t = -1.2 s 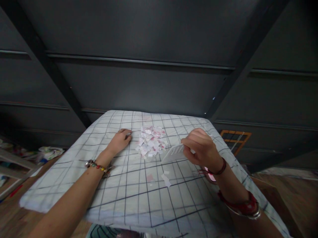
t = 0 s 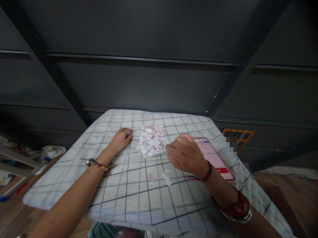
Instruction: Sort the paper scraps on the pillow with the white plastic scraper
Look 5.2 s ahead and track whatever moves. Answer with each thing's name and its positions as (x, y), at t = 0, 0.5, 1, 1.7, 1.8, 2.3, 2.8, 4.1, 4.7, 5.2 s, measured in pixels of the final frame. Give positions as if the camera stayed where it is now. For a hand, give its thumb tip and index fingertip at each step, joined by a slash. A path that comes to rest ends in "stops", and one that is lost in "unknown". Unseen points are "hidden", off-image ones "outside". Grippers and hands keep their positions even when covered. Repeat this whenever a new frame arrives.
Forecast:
white plastic scraper: (160, 152) (159, 152) (161, 155) (168, 147) (169, 146) (170, 144) (171, 148) (174, 148) (174, 151) (175, 151)
right hand: (170, 148)/(168, 154) (169, 148)/(166, 153) (171, 151)/(167, 155) (178, 142)/(175, 148) (179, 141)/(176, 146) (180, 141)/(176, 145) (181, 143)/(177, 147) (185, 142)/(183, 149) (185, 143)/(183, 149) (187, 143)/(187, 151)

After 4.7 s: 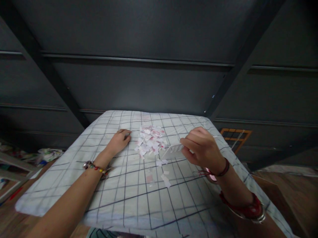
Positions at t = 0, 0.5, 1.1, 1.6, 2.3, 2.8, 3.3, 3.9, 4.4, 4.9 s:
white plastic scraper: (173, 151) (175, 151) (174, 152) (176, 153) (169, 150) (171, 148) (166, 151) stops
right hand: (184, 144)/(182, 150) (186, 144)/(186, 151) (186, 146)/(186, 153) (187, 146)/(187, 153) (182, 145)/(181, 153) (183, 144)/(178, 148) (176, 148)/(171, 150) (174, 147)/(169, 150) (175, 146)/(171, 149) (176, 148)/(172, 152)

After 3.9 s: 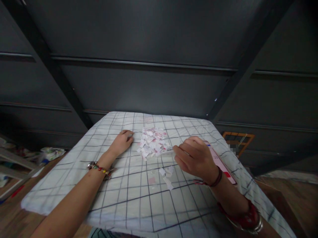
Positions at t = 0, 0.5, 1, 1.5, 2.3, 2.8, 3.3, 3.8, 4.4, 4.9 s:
white plastic scraper: (167, 153) (169, 152) (168, 153) (166, 158) (168, 154) (173, 155) (173, 158) (173, 152) (172, 150) (172, 149)
right hand: (178, 150)/(173, 153) (179, 149)/(174, 152) (179, 151)/(175, 154) (177, 155)/(172, 158) (179, 150)/(176, 156) (184, 150)/(180, 154) (184, 152)/(183, 158) (185, 146)/(180, 151) stops

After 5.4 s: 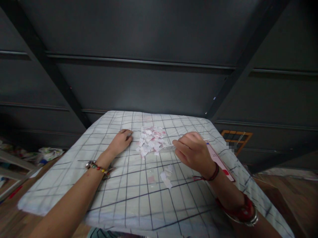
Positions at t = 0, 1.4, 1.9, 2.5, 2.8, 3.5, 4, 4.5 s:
white plastic scraper: (167, 149) (170, 151) (173, 152) (167, 147) (175, 143) (171, 148) stops
right hand: (177, 145)/(174, 148) (181, 146)/(178, 153) (183, 145)/(178, 150) (179, 145)/(172, 147) (185, 140)/(178, 141) (182, 143)/(176, 146) (183, 143)/(178, 147) (181, 144)/(177, 149)

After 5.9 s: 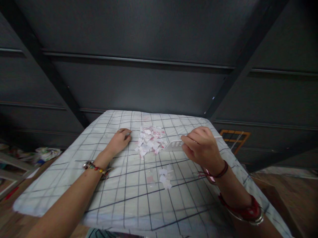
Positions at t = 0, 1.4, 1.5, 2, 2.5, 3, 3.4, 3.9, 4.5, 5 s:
white plastic scraper: (175, 145) (168, 148) (165, 150) (165, 149) (161, 151) (161, 152) (162, 154) (165, 154) (156, 153) (159, 155)
right hand: (186, 141)/(181, 145) (179, 144)/(174, 148) (177, 146)/(172, 150) (176, 146)/(170, 149) (172, 147)/(168, 151) (171, 147)/(167, 151) (171, 149)/(168, 154) (178, 147)/(171, 151) (167, 149)/(163, 153) (170, 149)/(165, 154)

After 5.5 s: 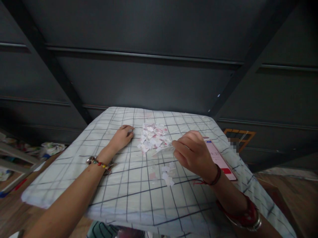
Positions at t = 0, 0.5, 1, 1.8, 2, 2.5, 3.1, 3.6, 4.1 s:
white plastic scraper: (165, 150) (168, 148) (183, 148) (170, 152) (172, 149) (169, 148) (162, 150) (180, 149) (175, 154)
right hand: (177, 145)/(173, 151) (180, 143)/(174, 148) (193, 140)/(191, 146) (183, 146)/(177, 150) (185, 146)/(178, 149) (181, 144)/(174, 148) (177, 148)/(169, 151) (190, 143)/(184, 145) (187, 145)/(182, 150)

